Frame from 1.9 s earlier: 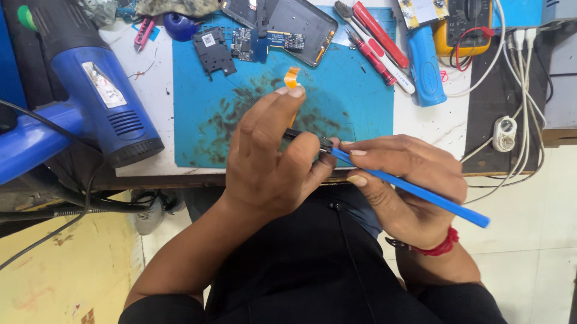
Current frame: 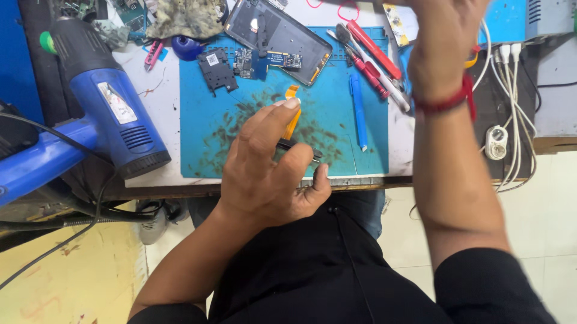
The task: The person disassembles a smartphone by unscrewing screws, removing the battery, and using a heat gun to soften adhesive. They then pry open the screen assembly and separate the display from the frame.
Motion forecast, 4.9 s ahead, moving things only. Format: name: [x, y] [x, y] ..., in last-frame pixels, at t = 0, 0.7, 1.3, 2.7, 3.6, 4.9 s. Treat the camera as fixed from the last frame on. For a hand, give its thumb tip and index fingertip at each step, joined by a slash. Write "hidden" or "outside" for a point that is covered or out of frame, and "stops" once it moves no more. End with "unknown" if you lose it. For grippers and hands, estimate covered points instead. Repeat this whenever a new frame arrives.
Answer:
clear plastic sheet: hidden [425, 121] [416, 126] [359, 86] [360, 176] [388, 125]
phone display with orange flex cable: [296, 149] [295, 146] [295, 145] [296, 103] [306, 181] [322, 182]
phone mid-frame with blue, silver and black panels: [294, 152] [293, 150] [294, 149] [296, 103] [306, 181] [322, 182]
left hand: [320, 159]/[302, 148] [315, 159]/[301, 146] [317, 158]/[303, 144] [269, 85]/[284, 94] [274, 141]/[329, 144] [294, 145]/[353, 166]
right hand: [408, 4]/[409, 10] [367, 168]/[418, 141] [358, 173]/[399, 156] [319, 127]/[318, 127] [329, 218]/[333, 228] [355, 144]/[353, 138]

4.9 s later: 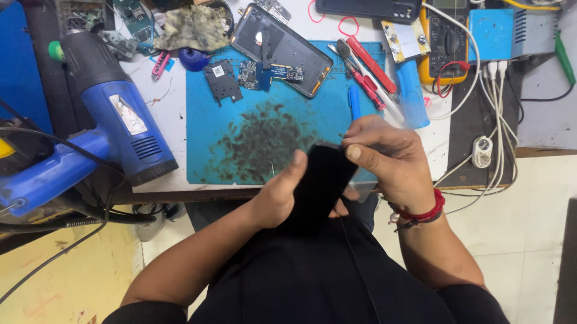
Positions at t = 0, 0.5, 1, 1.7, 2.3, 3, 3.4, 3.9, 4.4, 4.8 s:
clear plastic sheet: [383, 135] [366, 131] [347, 170] [404, 95] [358, 149] [365, 130] [359, 159] [359, 163] [357, 167] [386, 119]
phone display with orange flex cable: [320, 187] [339, 185] [329, 204] [336, 142] [301, 146] [309, 174] [289, 158] [306, 152] [305, 155] [286, 145]
phone mid-frame with blue, silver and black panels: [320, 187] [339, 185] [329, 204] [336, 142] [301, 146] [309, 174] [289, 158] [301, 157] [301, 158] [282, 147]
left hand: [294, 152]/[349, 171] [317, 158]/[356, 196] [308, 173]/[363, 197] [225, 103]/[277, 79] [235, 102]/[294, 89] [276, 120]/[322, 127] [218, 114]/[273, 90] [287, 159]/[305, 101] [293, 191]/[308, 108] [292, 187]/[287, 100]
right hand: [352, 152]/[350, 146] [341, 150]/[339, 148] [327, 176]/[335, 175] [385, 102]/[381, 102] [339, 151]/[334, 147] [333, 145]/[331, 145] [332, 177]/[333, 177] [352, 168]/[345, 171] [350, 169]/[344, 173] [378, 124]/[370, 119]

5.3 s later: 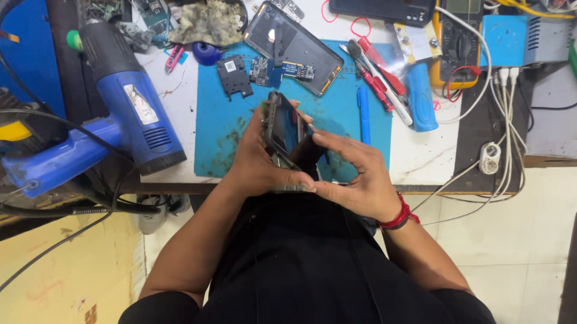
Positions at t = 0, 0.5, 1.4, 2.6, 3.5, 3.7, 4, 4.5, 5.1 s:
phone display with orange flex cable: [294, 137] [300, 139] [311, 151] [340, 167] [381, 132] [383, 130] [384, 142] [374, 164] [355, 172]
phone mid-frame with blue, silver and black panels: [279, 142] [284, 143] [300, 151] [311, 154] [284, 147] [269, 127] [278, 102] [266, 92] [266, 92]
left hand: [309, 186]/[292, 103] [310, 186]/[301, 112] [317, 193]/[311, 120] [328, 200]/[317, 118] [267, 130]/[303, 105] [243, 101]/[290, 93] [275, 82]/[264, 57] [309, 121]/[263, 69] [327, 122]/[328, 127]
right hand: [310, 188]/[315, 137] [310, 194]/[321, 144] [318, 206]/[328, 152] [340, 204]/[354, 156] [418, 152]/[367, 124] [423, 144]/[369, 127] [421, 158]/[366, 140] [415, 177]/[354, 156] [398, 179]/[340, 164]

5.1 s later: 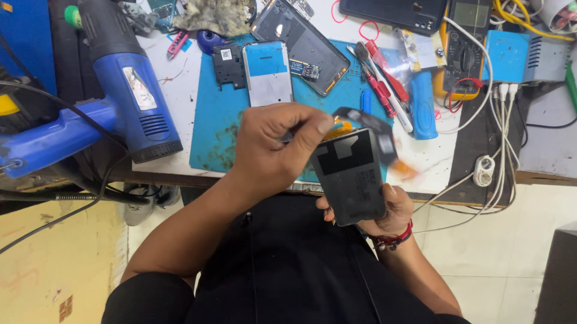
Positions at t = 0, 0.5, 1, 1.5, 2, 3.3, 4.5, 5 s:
phone display with orange flex cable: [351, 176] [347, 180] [344, 184] [349, 180] [348, 177] [333, 171] [335, 177] [338, 180]
left hand: [329, 123]/[329, 128] [329, 131]/[331, 136] [322, 127]/[322, 149] [326, 156]/[320, 154] [296, 146]/[317, 148] [322, 136]/[334, 145] [348, 185]/[362, 170] [351, 188]/[360, 150]
right hand: [393, 185]/[336, 167] [390, 185]/[335, 169] [390, 185]/[335, 172] [392, 185]/[338, 168] [393, 182]/[338, 167] [375, 177]/[321, 167] [333, 206]/[334, 198] [332, 208]/[327, 192]

